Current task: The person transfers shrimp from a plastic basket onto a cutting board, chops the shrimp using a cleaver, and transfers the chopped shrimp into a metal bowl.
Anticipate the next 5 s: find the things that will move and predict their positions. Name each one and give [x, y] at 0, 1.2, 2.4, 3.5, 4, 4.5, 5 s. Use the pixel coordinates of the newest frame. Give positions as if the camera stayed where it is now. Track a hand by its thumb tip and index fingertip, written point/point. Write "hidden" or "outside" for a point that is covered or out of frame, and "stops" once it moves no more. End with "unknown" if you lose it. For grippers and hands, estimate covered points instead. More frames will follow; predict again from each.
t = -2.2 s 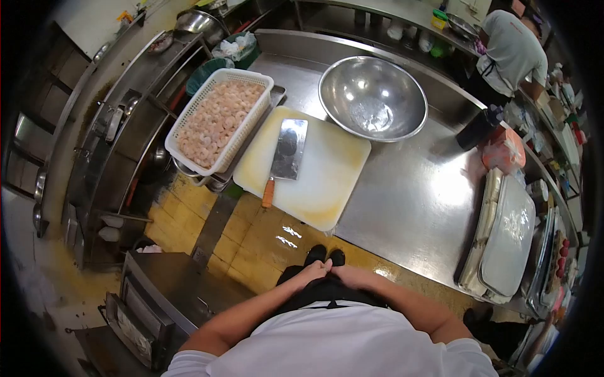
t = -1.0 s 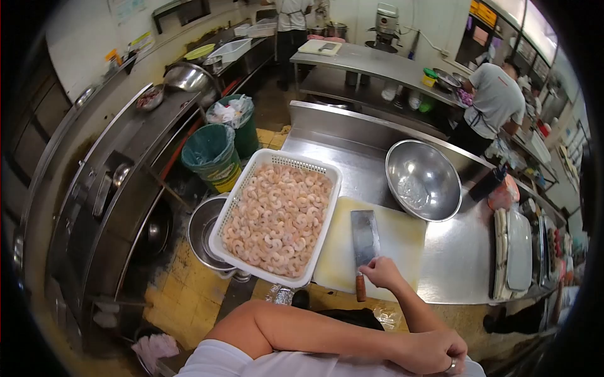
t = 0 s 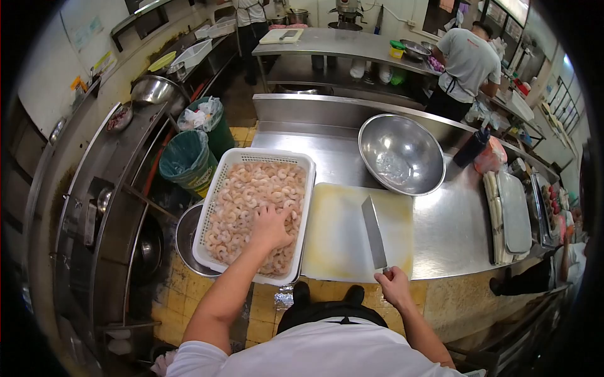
cleaver with wooden handle: [377, 241] [385, 245] [381, 247] [364, 227] stops
handful of peeled shrimp: [280, 216] [362, 237] [362, 241] stops
left hand: [290, 236]/[289, 211] [361, 242]/[362, 232] [363, 237]/[364, 236] [362, 239]/[363, 237] [359, 240]/[362, 238] [356, 247]/[358, 245] [354, 244]/[354, 242]
right hand: [377, 274]/[385, 279] [395, 272]/[398, 271] [394, 275]/[396, 274] [378, 255]/[382, 254] stops

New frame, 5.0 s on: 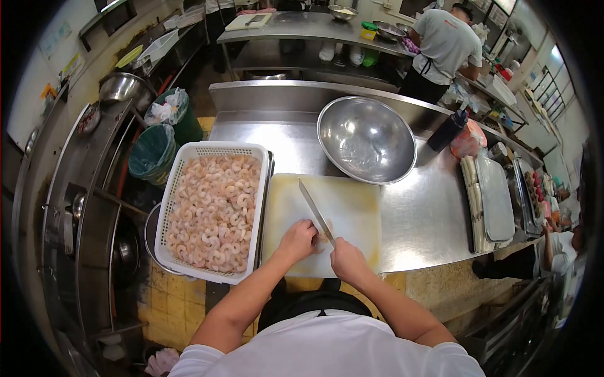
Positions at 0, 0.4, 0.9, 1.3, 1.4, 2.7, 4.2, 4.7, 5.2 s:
cleaver with wooden handle: [320, 219] [321, 224] [309, 218] [311, 222] [309, 225] [315, 219] [300, 221] [302, 218] [310, 221]
left hand: [313, 239]/[313, 237] [311, 242]/[309, 236] [308, 242]/[305, 232] [306, 244]/[301, 234] [305, 243]/[300, 233] [306, 238]/[305, 235] [301, 241]/[301, 238] [299, 247]/[297, 240] [301, 246]/[297, 243]
right hand: [335, 251]/[340, 249] [334, 255]/[339, 252] [325, 249]/[330, 247] [326, 252]/[330, 250] [324, 252]/[329, 251] [329, 246]/[335, 244] [314, 253]/[319, 249] [316, 243]/[321, 239] [324, 252]/[329, 248]

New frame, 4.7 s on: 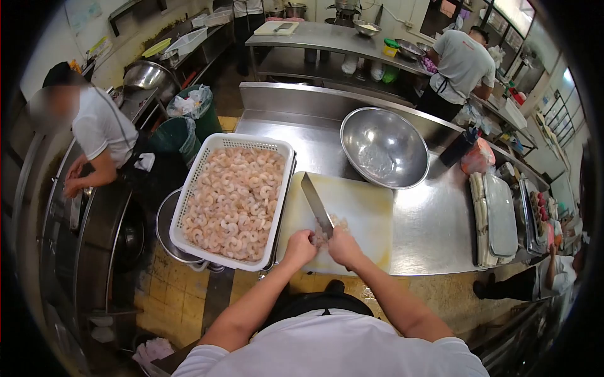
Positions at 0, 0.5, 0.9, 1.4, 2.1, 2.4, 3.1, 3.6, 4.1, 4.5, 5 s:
cleaver with wooden handle: [321, 213] [329, 216] [327, 219] [316, 222] [323, 223] [321, 221] [327, 226] [336, 210] [341, 217] [327, 219] [335, 218]
left hand: [315, 242]/[313, 235] [317, 241]/[313, 238] [315, 242]/[312, 238] [312, 243]/[308, 240] [309, 238]/[307, 235] [308, 237]/[307, 231] [305, 237]/[301, 231] [324, 246]/[316, 237] [321, 232]/[317, 231] [274, 214]/[263, 203] [270, 223]/[253, 199]
right hand: [332, 238]/[337, 235] [340, 246]/[345, 243] [336, 250]/[340, 248] [329, 253]/[333, 250] [333, 251]/[337, 249] [331, 253]/[336, 250] [336, 253]/[341, 251] [346, 237]/[351, 237] [350, 248]/[355, 247] [339, 247]/[342, 246] [343, 245]/[346, 245]

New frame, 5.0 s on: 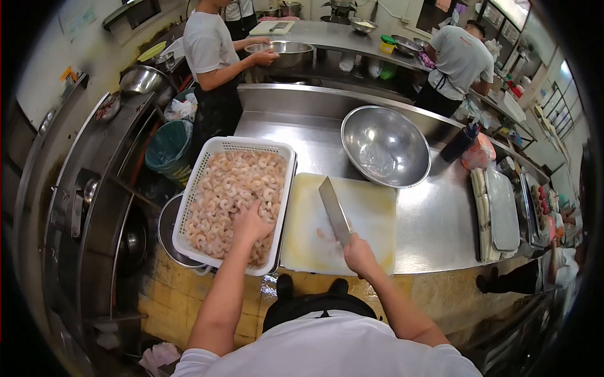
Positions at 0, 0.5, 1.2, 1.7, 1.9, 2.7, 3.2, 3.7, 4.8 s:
cleaver with wooden handle: [339, 219] [351, 219] [352, 217] [346, 217] [342, 219] [356, 225] [350, 225] [348, 222] [338, 219]
handful of peeled shrimp: [334, 232] [348, 231] stops
handful of peeled shrimp: hidden hidden [246, 204] [251, 207] [253, 207] [326, 221] [336, 236] [335, 234] [330, 231]
left hand: [274, 226]/[256, 202] [272, 221]/[252, 193] [275, 221]/[255, 197] [268, 224]/[260, 203] [266, 220]/[260, 203] [333, 223]/[332, 215] [335, 239]/[335, 230] [335, 245]/[335, 239] [327, 237]/[327, 236]
right hand: [348, 246]/[351, 245] [361, 245]/[365, 244] [363, 246]/[366, 244] [358, 245]/[362, 243] [354, 247]/[359, 245] [360, 259]/[365, 246] [359, 253]/[363, 255] [356, 250]/[361, 252] [349, 247]/[354, 249]

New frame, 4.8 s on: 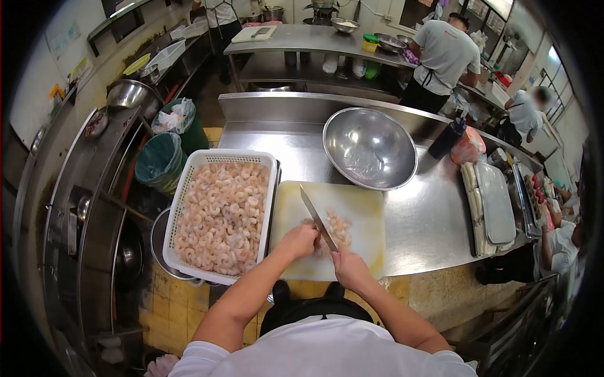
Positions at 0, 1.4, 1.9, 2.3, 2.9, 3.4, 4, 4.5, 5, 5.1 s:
cleaver with wooden handle: [322, 226] [334, 221] [335, 224] [322, 227] [318, 231] [315, 230] [330, 223] [326, 226] [310, 227] [312, 226]
left hand: [313, 245]/[314, 244] [309, 238]/[304, 229] [311, 240]/[306, 234] [311, 244]/[306, 236] [307, 244]/[302, 239] [301, 243]/[298, 242] [295, 229]/[292, 225] [306, 240]/[303, 235] stops
right hand: [334, 254]/[340, 255] [345, 245]/[350, 248] [346, 251]/[351, 253] [333, 254]/[340, 255] [330, 258]/[336, 258] [325, 256]/[332, 254] [338, 248]/[344, 250] [337, 256]/[343, 258] [322, 253]/[328, 253] [323, 253]/[329, 253]

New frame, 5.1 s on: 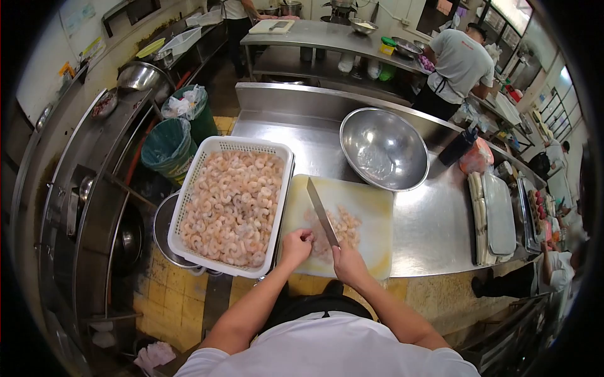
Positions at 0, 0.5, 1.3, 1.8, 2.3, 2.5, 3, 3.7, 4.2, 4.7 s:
cleaver with wooden handle: [326, 221] [332, 224] [342, 223] [331, 225] [326, 230] [329, 225] [329, 228] [334, 226] [349, 222] [342, 223]
left hand: [312, 236]/[310, 230] [315, 247]/[310, 244] [323, 244]/[318, 241] [319, 245]/[314, 243] [309, 245]/[305, 237] [314, 241]/[310, 231] [315, 247]/[315, 241] [309, 245]/[305, 234] [313, 225]/[312, 219] [311, 240]/[310, 233]
right hand: [334, 249]/[340, 249] [339, 255]/[344, 256] [350, 251]/[355, 254] [340, 257]/[345, 259] [334, 260]/[340, 262] [338, 254]/[343, 256] [338, 260]/[344, 262] [342, 256]/[347, 258] [355, 251]/[360, 255] [349, 250]/[354, 252]

